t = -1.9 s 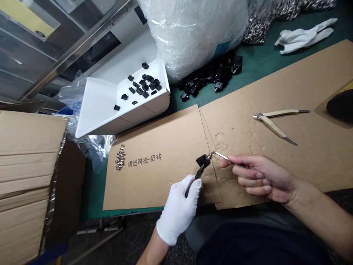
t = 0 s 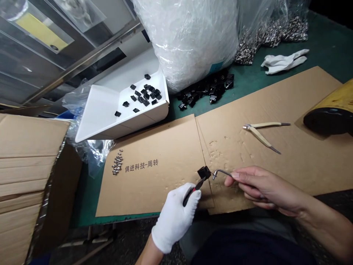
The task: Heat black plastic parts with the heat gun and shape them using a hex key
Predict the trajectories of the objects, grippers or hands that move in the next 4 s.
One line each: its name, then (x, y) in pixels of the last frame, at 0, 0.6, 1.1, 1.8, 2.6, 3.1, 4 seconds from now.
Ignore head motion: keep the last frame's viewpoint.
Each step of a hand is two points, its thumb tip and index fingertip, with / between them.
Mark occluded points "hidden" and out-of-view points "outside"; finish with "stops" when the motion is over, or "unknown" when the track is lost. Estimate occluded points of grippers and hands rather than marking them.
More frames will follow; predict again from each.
black and red pliers: (195, 188) (190, 185) (185, 181) (182, 179) (128, 199) (133, 197) (93, 146)
small black plastic part: (204, 172) (197, 167) (189, 165) (186, 164) (123, 187) (128, 186) (82, 125)
metal hex key: (227, 174) (229, 172) (230, 167) (229, 165) (123, 159) (116, 161) (170, 150)
small silver metal insert: (215, 175) (216, 173) (216, 168) (216, 165) hidden hidden hidden
left hand: (199, 190)/(194, 203) (193, 187)/(192, 200) (188, 182)/(192, 197) (188, 182)/(191, 196) (120, 206)/(146, 197) (123, 207)/(150, 196) (99, 145)/(109, 150)
right hand: (233, 172)/(227, 185) (233, 172)/(228, 184) (236, 169)/(228, 181) (238, 168)/(230, 179) (122, 161)/(125, 163) (114, 165)/(120, 162) (172, 155)/(172, 157)

